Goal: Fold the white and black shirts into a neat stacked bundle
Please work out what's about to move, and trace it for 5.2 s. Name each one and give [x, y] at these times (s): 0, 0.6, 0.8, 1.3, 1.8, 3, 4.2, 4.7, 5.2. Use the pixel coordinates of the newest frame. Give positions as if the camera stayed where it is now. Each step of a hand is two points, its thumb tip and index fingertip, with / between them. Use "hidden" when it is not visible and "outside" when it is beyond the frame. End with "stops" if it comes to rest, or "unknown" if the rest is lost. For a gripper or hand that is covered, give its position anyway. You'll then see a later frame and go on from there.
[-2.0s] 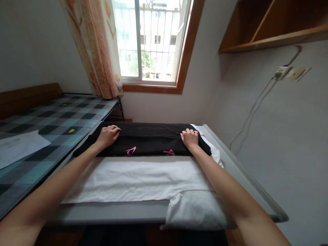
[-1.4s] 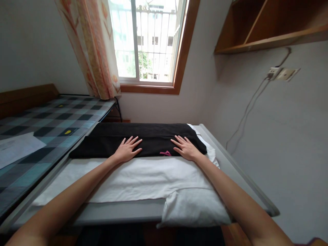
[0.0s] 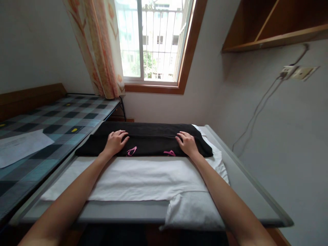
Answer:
black shirt with pink letters: [149, 139] [149, 139] [149, 139] [148, 142] [147, 147] [148, 151] [148, 157] stops
white shirt: [151, 178] [151, 178] [151, 178] [150, 184] [146, 196] [145, 201] [145, 210] stops
left hand: [128, 138]/[128, 134] [138, 147]/[139, 139] [139, 148]/[138, 138] unknown
right hand: [177, 137]/[177, 135] [183, 142]/[184, 136] [183, 143]/[184, 136] [185, 147]/[186, 140] [189, 156]/[190, 148] [180, 140]/[182, 135] [184, 125]/[186, 122] unknown

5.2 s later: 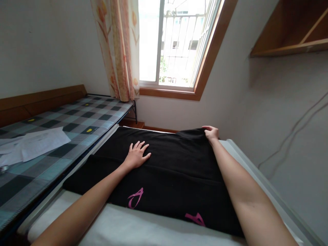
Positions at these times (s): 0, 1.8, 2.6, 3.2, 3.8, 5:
left hand: [151, 154]/[149, 145] [149, 153]/[148, 145] [176, 136]/[173, 134] [175, 141]/[176, 136] [175, 141]/[178, 136] [178, 142]/[179, 135]

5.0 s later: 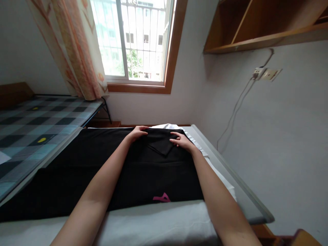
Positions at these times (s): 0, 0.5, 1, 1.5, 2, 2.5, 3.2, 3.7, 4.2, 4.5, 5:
left hand: [149, 135]/[150, 128] [144, 137]/[149, 130] [148, 133]/[150, 129] [164, 145]/[163, 134] [150, 134]/[147, 129] [127, 129]/[126, 125] [112, 133]/[114, 130] [86, 136]/[89, 133] [84, 145]/[85, 141] stops
right hand: [170, 141]/[170, 133] [170, 146]/[168, 138] [171, 139]/[171, 141] [167, 138]/[172, 132] [168, 137]/[173, 132] [168, 138]/[173, 132] [168, 138]/[173, 132] [169, 137]/[172, 133] [175, 135]/[174, 132] [177, 134]/[175, 133] [176, 133]/[173, 130]

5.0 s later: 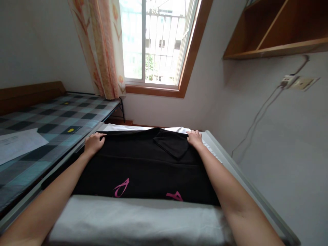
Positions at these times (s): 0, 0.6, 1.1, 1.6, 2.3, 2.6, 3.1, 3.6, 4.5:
left hand: [105, 137]/[106, 136] [87, 150]/[92, 147] [81, 153]/[87, 150] [90, 154]/[95, 150] unknown
right hand: [189, 137]/[186, 134] [199, 152]/[194, 150] [203, 154]/[199, 152] [203, 154]/[200, 153] [208, 156]/[205, 156] [207, 164]/[204, 163] [206, 163]/[204, 161] [192, 165]/[190, 162] [205, 163]/[202, 160]

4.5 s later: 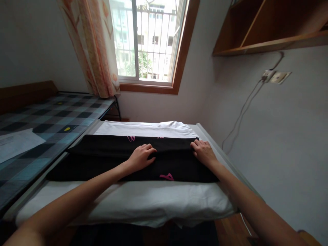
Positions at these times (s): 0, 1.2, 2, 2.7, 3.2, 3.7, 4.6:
left hand: [154, 157]/[156, 153] [164, 152]/[167, 152] [152, 145]/[151, 143] [150, 148]/[149, 139] [120, 144]/[120, 136] [104, 143]/[103, 138] [114, 148]/[114, 141]
right hand: [194, 150]/[191, 148] [196, 150]/[192, 149] [170, 143]/[171, 144] [156, 145]/[156, 139] [178, 146]/[178, 140] [186, 142]/[185, 141] [180, 145]/[179, 141]

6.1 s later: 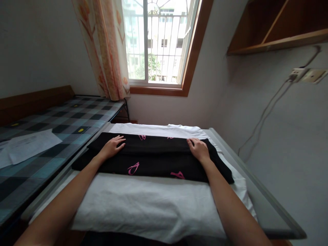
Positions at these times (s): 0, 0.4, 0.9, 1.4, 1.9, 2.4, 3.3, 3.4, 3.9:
left hand: [126, 144]/[126, 140] [127, 146]/[128, 142] [127, 146]/[128, 142] [126, 146]/[128, 142] [127, 144]/[128, 139] [132, 150]/[133, 141] unknown
right hand: [188, 141]/[188, 140] [182, 146]/[184, 140] [190, 146]/[194, 141] [190, 147]/[193, 142] [188, 144]/[188, 140] [186, 146]/[186, 141] [185, 148]/[186, 143] unknown

